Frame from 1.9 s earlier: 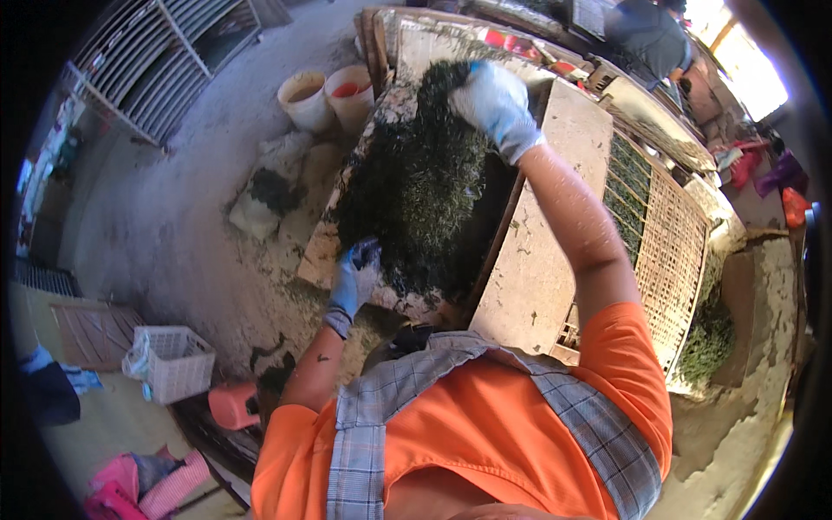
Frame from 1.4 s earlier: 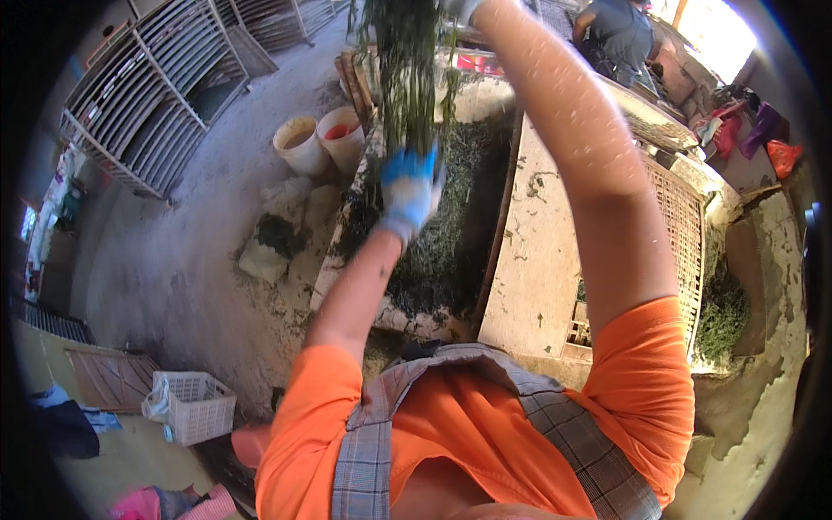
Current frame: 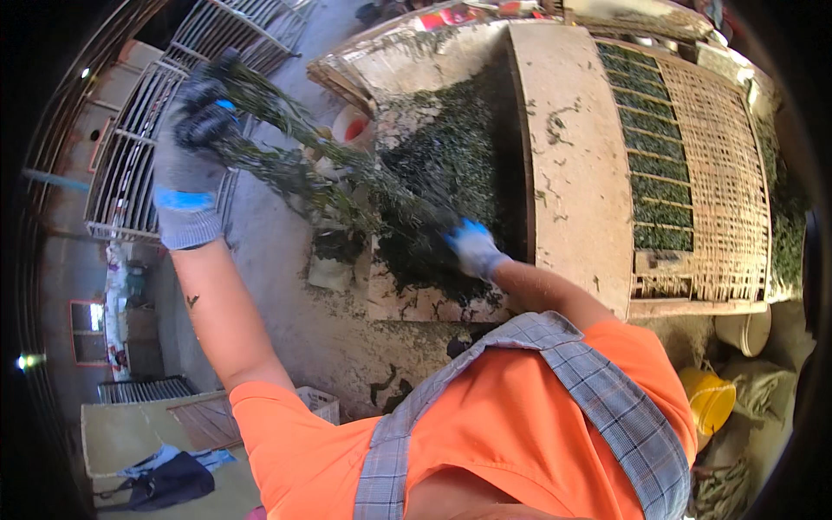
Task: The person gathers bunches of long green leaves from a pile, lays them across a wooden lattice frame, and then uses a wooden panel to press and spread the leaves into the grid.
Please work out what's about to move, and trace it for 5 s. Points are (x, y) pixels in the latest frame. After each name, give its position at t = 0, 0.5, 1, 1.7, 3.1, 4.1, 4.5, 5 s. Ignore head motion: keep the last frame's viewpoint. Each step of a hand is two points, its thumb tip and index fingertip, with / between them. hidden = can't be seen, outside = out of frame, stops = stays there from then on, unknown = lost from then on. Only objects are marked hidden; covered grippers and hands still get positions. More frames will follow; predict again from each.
bunch of long green leaves: (306, 159) (365, 166) (423, 171) (300, 157) (346, 189) (402, 202) (681, 306) (658, 285)
left hand: (209, 89)/(235, 61) (332, 172)/(333, 149) (400, 166)/(404, 145) (204, 70)/(232, 38) (285, 140)/(299, 124) (416, 190)/(430, 185) (674, 321)/(675, 318) (614, 294)/(607, 292)
right hand: (458, 254)/(444, 235) (404, 134)/(407, 130) (466, 236)/(449, 207) (483, 253)/(486, 252) (481, 237)/(484, 234) (507, 228)/(494, 215) (699, 274)/(691, 256) (690, 282)/(688, 276)

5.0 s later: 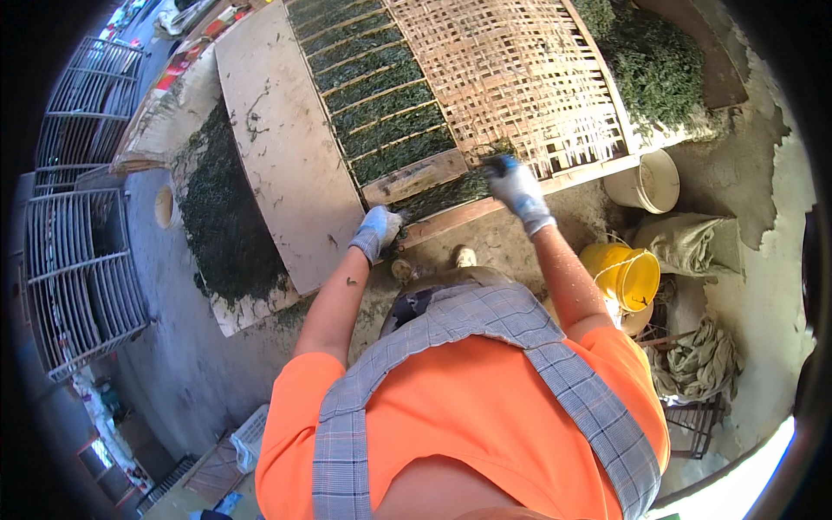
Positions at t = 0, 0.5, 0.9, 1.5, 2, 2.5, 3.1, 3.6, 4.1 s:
bunch of long green leaves: (445, 196) (399, 218) (408, 225) (452, 252) (442, 253) (405, 227) (436, 199) (428, 202) (398, 210)
left hand: (398, 226)/(394, 226) (354, 242)/(349, 223) (279, 201)/(274, 190) (247, 90)/(238, 90) (244, 132)/(232, 131) (172, 141)/(168, 126) (421, 203)/(430, 170) (422, 228)/(420, 198) (372, 242)/(333, 217)
right hand: (479, 178)/(479, 171) (432, 208)/(435, 201) (413, 226)/(413, 228) (461, 255)/(465, 257) (457, 247)/(460, 248) (414, 222)/(415, 225) (438, 183)/(430, 170) (456, 212)/(441, 196) (415, 230)/(397, 217)

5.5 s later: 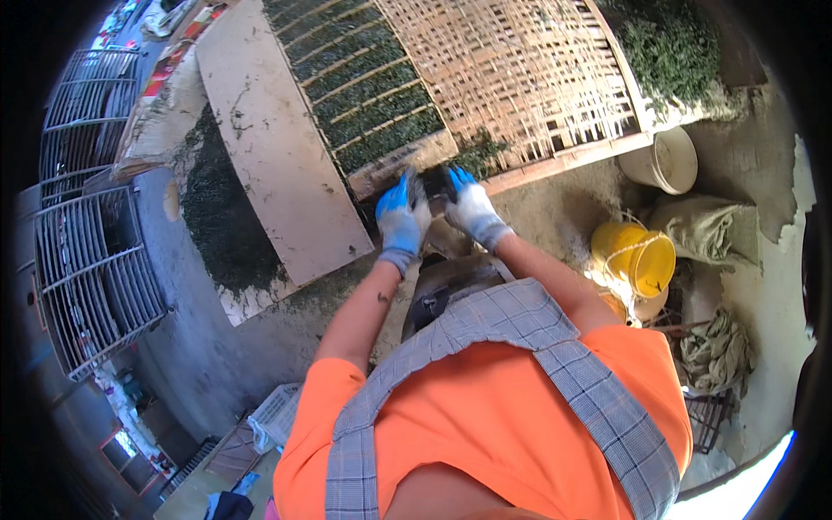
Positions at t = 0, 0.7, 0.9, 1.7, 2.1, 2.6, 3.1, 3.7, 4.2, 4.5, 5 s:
bunch of long green leaves: (434, 181) (428, 182) (436, 175) (405, 192) (413, 189) (413, 189) (413, 189) (413, 189) hidden hidden hidden
small wooden block: (402, 161) (402, 161) (402, 161) (402, 161) (392, 168) (407, 156) (530, 95) (530, 95) (530, 95) (525, 93) (597, 69)
ladder-like wooden divider frame: (354, 75) (354, 75) (354, 75) (354, 75) (354, 75) (354, 75) (356, 81) (343, 74) (254, 78) (255, 81) outside
left hand: (431, 190)/(424, 171) (411, 211)/(411, 180) (411, 198)/(410, 181) (376, 237)/(376, 232) (395, 209)/(389, 189) (423, 224)/(422, 218) (426, 248)/(429, 244) (431, 217)/(442, 201) (234, 189)/(236, 146) (269, 177)/(327, 232) (591, 164)/(556, 162)
right hand: (441, 204)/(441, 175) (430, 215)/(433, 193) (417, 215)/(409, 200) (409, 214)/(420, 207) (411, 161)/(403, 151) (445, 152)/(434, 147) (457, 142)/(457, 138) (464, 129)/(481, 131) (377, 213)/(375, 212) (477, 118)/(493, 94) (595, 80)/(598, 81)

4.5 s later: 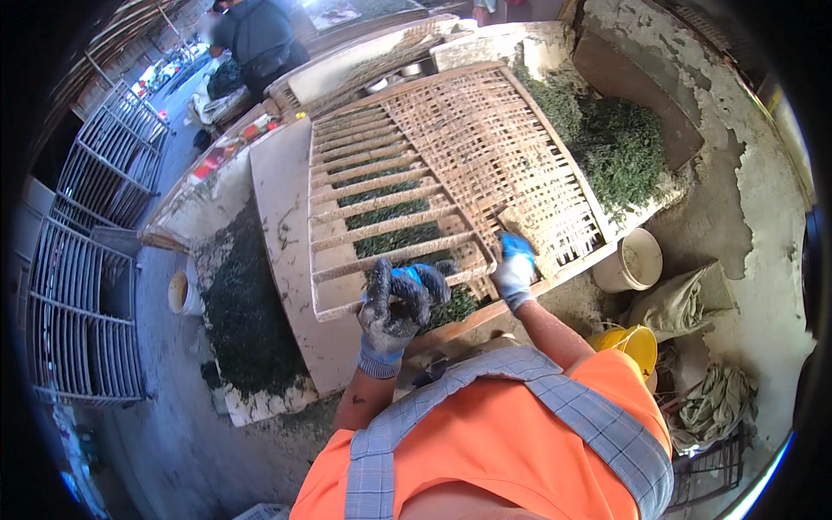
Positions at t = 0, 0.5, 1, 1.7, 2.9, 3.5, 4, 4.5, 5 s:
small wooden block: (523, 231) (574, 204) (585, 201) stops
ladder-like wooden divider frame: (377, 195) (511, 162) (474, 181) (464, 184) (464, 180) (464, 180) (468, 181) (456, 171) (456, 171)
long pale wooden panel: (296, 260) (296, 260) (296, 260) (296, 260) (354, 243) (383, 229) (377, 202) stops
left hand: (376, 265)/(414, 311) (574, 276)/(548, 281) (507, 283)/(498, 297) (466, 310)/(480, 315) (376, 379)/(367, 369) (400, 356)/(405, 348) (465, 290)/(468, 293) (389, 195)/(387, 188) (391, 167)/(378, 153)
right hand: (488, 253)/(500, 234) (572, 213)/(575, 213) (514, 218)/(507, 198) (502, 212)/(501, 199) (418, 280)/(400, 268) (469, 264)/(467, 258) (579, 219)/(590, 205) (452, 187)/(443, 178) (482, 140)/(472, 138)

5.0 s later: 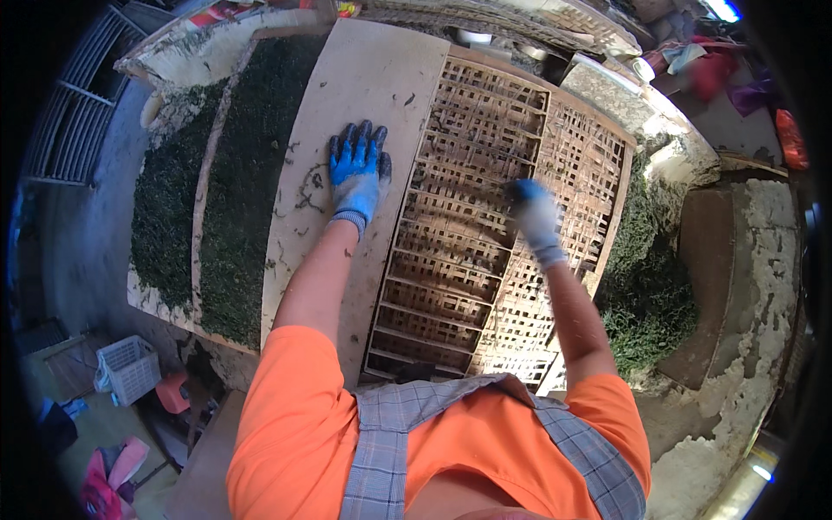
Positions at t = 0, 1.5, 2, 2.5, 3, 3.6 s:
left hand: (383, 156)/(380, 128) (380, 157)/(378, 127) (382, 155)/(377, 127) (378, 155)/(370, 131) (596, 293)/(607, 274) (580, 222)/(574, 221)
right hand: (517, 199)/(508, 187) (439, 125)/(452, 124) (563, 141)/(572, 143) (543, 326)/(557, 322) (612, 287)/(611, 279) (616, 163)/(609, 157)

